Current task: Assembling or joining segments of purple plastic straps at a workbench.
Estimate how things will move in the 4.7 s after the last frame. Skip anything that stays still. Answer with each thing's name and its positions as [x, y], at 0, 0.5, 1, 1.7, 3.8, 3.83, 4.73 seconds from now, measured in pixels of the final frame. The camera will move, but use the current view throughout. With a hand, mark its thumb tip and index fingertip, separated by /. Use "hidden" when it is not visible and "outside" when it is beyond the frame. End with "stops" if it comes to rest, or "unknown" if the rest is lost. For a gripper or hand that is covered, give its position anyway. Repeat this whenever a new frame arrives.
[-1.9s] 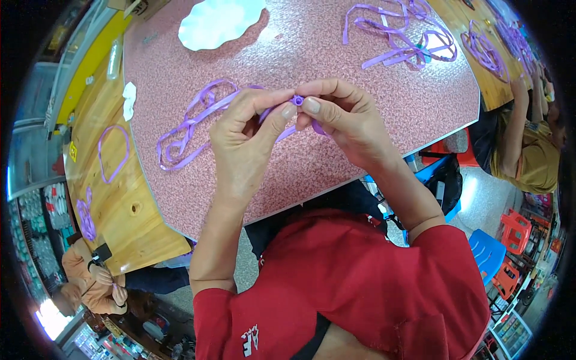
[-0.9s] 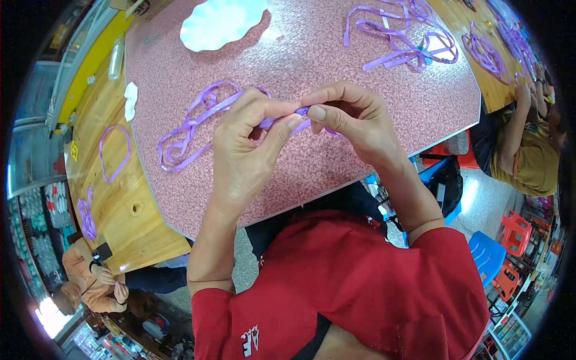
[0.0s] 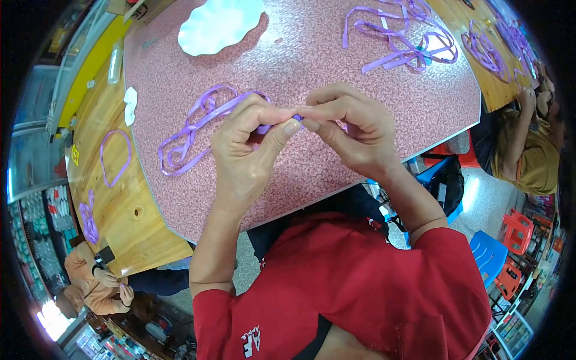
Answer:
long looped purple plastic strap: [202, 126] [205, 124] [209, 122] [215, 120] [220, 121] [220, 122] [205, 120]
purple plastic strap segment: [403, 55] [403, 55] [403, 55] [403, 55] [414, 48] [415, 49] [402, 62]
left hand: [296, 123]/[293, 115] [294, 106]/[302, 98] [292, 113]/[289, 127] [292, 105]/[291, 121] [171, 115]/[154, 102] [169, 114]/[147, 99] [283, 117]/[280, 116]
right hand: [310, 122]/[303, 112] [314, 115]/[310, 99] [310, 128]/[301, 107] [312, 124]/[301, 107] [374, 72]/[375, 64] [373, 72]/[375, 64] [305, 115]/[301, 112]

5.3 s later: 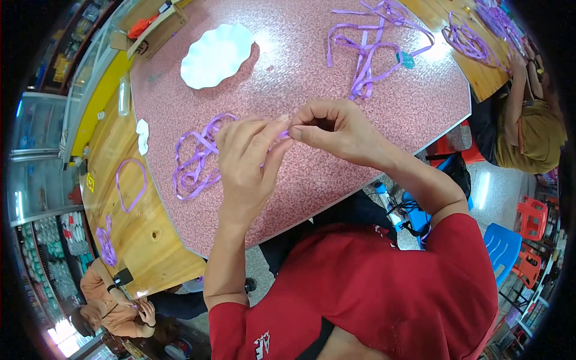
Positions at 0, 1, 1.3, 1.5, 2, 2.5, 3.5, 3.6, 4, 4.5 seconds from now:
purple plastic strap segment: [365, 79] [373, 82] [374, 88] [374, 92] [373, 96] [374, 96] [376, 101] stops
left hand: [287, 140]/[285, 120] [255, 150]/[254, 145] [278, 143]/[279, 136] [285, 146]/[286, 139] [267, 134]/[271, 131] [279, 144]/[274, 135] [274, 139]/[266, 130] [276, 137]/[270, 128] [282, 136]/[275, 123] [285, 138]/[275, 124]
right hand: [294, 133]/[291, 133] [287, 126]/[284, 123] [284, 129]/[287, 136] [288, 129]/[288, 139] [287, 145]/[282, 137] [289, 142]/[285, 133] [291, 126]/[286, 134] [290, 123]/[288, 133] [289, 120]/[296, 133] [292, 122]/[294, 133]

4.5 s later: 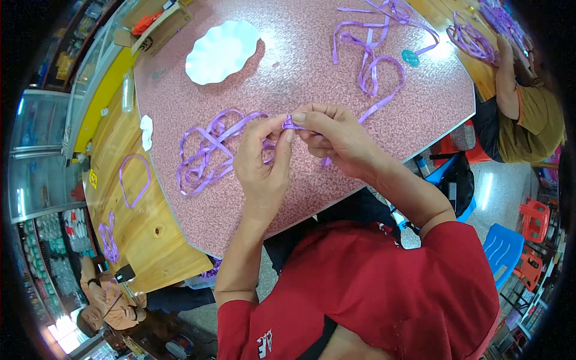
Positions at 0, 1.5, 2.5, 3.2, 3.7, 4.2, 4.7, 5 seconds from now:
long looped purple plastic strap: [210, 148] [204, 153] [215, 144] [215, 144] [215, 144] [200, 161] [192, 170] [187, 172]
purple plastic strap segment: [387, 97] [401, 102] [407, 94] [409, 92] [410, 98] [406, 102] stops
left hand: [291, 134]/[281, 120] [283, 130]/[279, 125] [234, 74]/[219, 64] [276, 89]/[278, 82] [290, 124]/[296, 120] [284, 138]/[287, 135] [274, 139]/[272, 134] [260, 142]/[258, 138]
right hand: [298, 118]/[300, 129] [302, 134]/[296, 124] [313, 89]/[313, 90] [316, 89]/[316, 88] [323, 112]/[319, 104] [311, 126]/[305, 117] [284, 135]/[272, 129] [274, 142]/[268, 136]

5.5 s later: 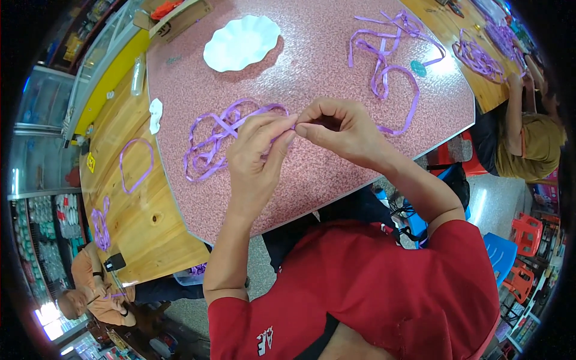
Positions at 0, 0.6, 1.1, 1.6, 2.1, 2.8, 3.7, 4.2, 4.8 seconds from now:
long looped purple plastic strap: [216, 139] [222, 135] [225, 134] [227, 132] [228, 132] [224, 134] [227, 133] stops
left hand: [291, 134]/[293, 117] [288, 134]/[281, 140] [285, 147]/[283, 146] [273, 131]/[273, 130] [302, 143]/[304, 135] [288, 134]/[287, 127] [281, 125]/[282, 124] [301, 132]/[295, 129] [288, 121]/[290, 117]
right hand: [300, 131]/[299, 128] [301, 134]/[298, 131] [313, 112]/[311, 109] [301, 128]/[301, 128] [299, 127]/[301, 137] [310, 135]/[304, 130] [304, 135]/[299, 132] [307, 120]/[302, 121] [307, 131]/[304, 119]

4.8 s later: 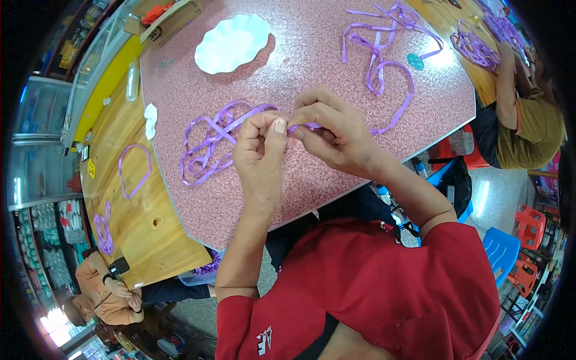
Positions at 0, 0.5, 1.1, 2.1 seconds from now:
left hand: [279, 124]/[281, 119] [287, 128]/[285, 120] [285, 125]/[283, 125] [292, 125]/[286, 121]
right hand: [298, 133]/[295, 121] [299, 130]/[298, 119] [297, 126]/[296, 120] [300, 117]/[295, 120]

